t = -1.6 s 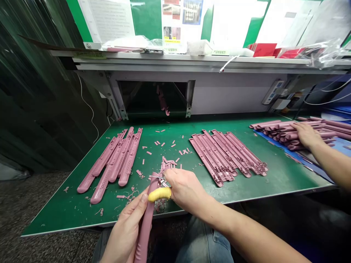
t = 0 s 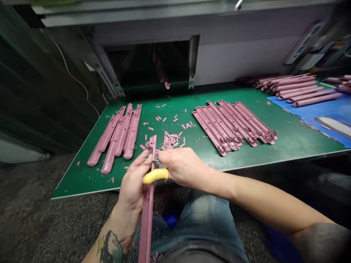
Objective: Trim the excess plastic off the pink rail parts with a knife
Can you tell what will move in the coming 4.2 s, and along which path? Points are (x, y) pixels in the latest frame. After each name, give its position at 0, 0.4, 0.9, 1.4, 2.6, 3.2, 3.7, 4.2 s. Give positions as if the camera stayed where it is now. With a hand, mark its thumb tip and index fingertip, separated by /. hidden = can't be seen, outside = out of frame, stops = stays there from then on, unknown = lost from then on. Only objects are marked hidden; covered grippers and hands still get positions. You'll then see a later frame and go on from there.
small trimming knife: (159, 161) (166, 190) (165, 173) (174, 179) (163, 180) (159, 189) (155, 182) (178, 170)
pink plastic rail: (148, 201) (138, 191) (154, 201) (118, 187) outside hidden hidden (105, 159)
left hand: (153, 159)/(152, 151) (139, 146)/(140, 140) (155, 181)/(154, 170) (110, 184)/(119, 166) (3, 209)/(51, 148) outside/(33, 139) unknown
right hand: (154, 171)/(164, 165) (156, 218)/(165, 197) (159, 184)/(175, 176) (177, 184)/(169, 174) (168, 181)/(162, 178) (158, 196)/(154, 189) (159, 183)/(158, 180) (151, 184)/(156, 182)

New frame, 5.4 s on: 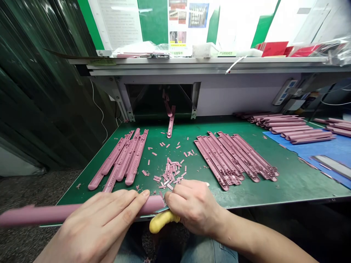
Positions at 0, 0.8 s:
small trimming knife: (166, 209) (166, 183)
pink plastic rail: (85, 212) (132, 220)
left hand: (123, 219)/(147, 201) (144, 225)/(146, 194)
right hand: (167, 203)/(173, 208) (162, 196)/(170, 202)

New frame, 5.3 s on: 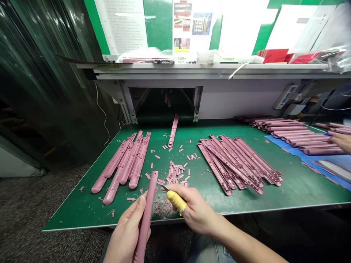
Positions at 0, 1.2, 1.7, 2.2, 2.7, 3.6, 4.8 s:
small trimming knife: (168, 189) (167, 183) (163, 194) (159, 207) (179, 154) (170, 176) (169, 177)
pink plastic rail: (146, 218) (153, 223) (134, 211) (146, 210) (157, 210) (155, 215) (143, 222)
left hand: (148, 194)/(150, 194) (158, 200)/(157, 194) (134, 161)/(137, 171) (149, 169)/(150, 175) (159, 183)/(161, 185) (160, 194)/(160, 187) (147, 180)/(148, 174)
right hand: (172, 196)/(163, 190) (165, 192)/(175, 192) outside (163, 211)/(159, 200) (182, 166)/(179, 156) (163, 186)/(172, 183) (167, 186)/(161, 187)

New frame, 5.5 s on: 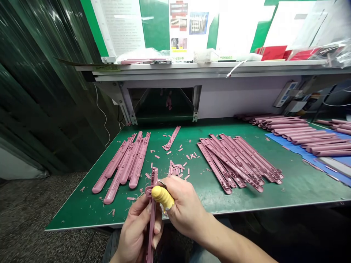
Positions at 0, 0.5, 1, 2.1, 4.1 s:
small trimming knife: (161, 184) (163, 188) outside (181, 227) (164, 208)
pink plastic rail: (152, 219) (152, 223) (121, 251) hidden (128, 237)
left hand: (152, 204)/(155, 195) (155, 207)/(159, 200) (117, 243)/(133, 223) unknown
right hand: (157, 191)/(162, 201) (162, 196)/(169, 203) outside (184, 245)/(177, 243) (158, 208)/(168, 208)

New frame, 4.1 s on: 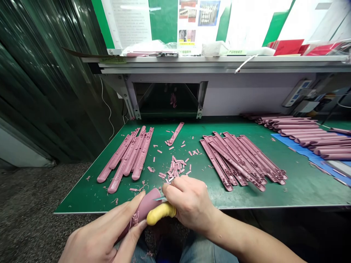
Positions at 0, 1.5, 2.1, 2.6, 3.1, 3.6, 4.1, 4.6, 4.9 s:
small trimming knife: (166, 199) (155, 235) outside (168, 210) (170, 132) (182, 132) (175, 181) (175, 180) (182, 186)
pink plastic rail: (132, 223) (134, 196) (131, 189) (159, 177) (207, 162) stops
pink plastic rail: (176, 134) (176, 134) (176, 134) (176, 134) (175, 132) (166, 142) (142, 201) (151, 203) (141, 203)
left hand: (141, 231)/(149, 200) (134, 169)/(143, 167) (136, 169)/(142, 166) (169, 165)/(164, 157) (202, 176)/(201, 161) (172, 152)/(170, 145) (151, 193)/(149, 185) (160, 202)/(158, 194) unknown
right hand: (160, 199)/(170, 199) outside/(151, 237) outside (177, 217)/(170, 203) (170, 133)/(171, 131) (159, 139)/(160, 149) (178, 183)/(172, 177) (177, 189)/(173, 183) (183, 197)/(176, 189)

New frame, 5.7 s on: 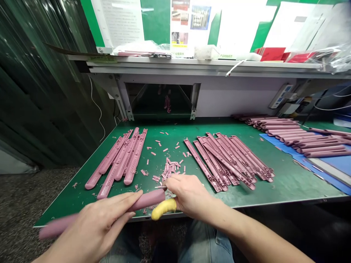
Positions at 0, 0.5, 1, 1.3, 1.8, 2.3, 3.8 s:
small trimming knife: (165, 187) (167, 196) (177, 178) (167, 178) (148, 252) (165, 169) (161, 222)
pink plastic rail: (104, 213) (122, 213) (140, 213) (148, 217) (142, 209) (152, 212) (123, 206)
right hand: (158, 208)/(170, 195) (168, 193)/(173, 200) (173, 183)/(168, 186) (158, 188)/(165, 182) (144, 260)/(155, 253) (157, 182)/(169, 174) (161, 229)/(154, 216)

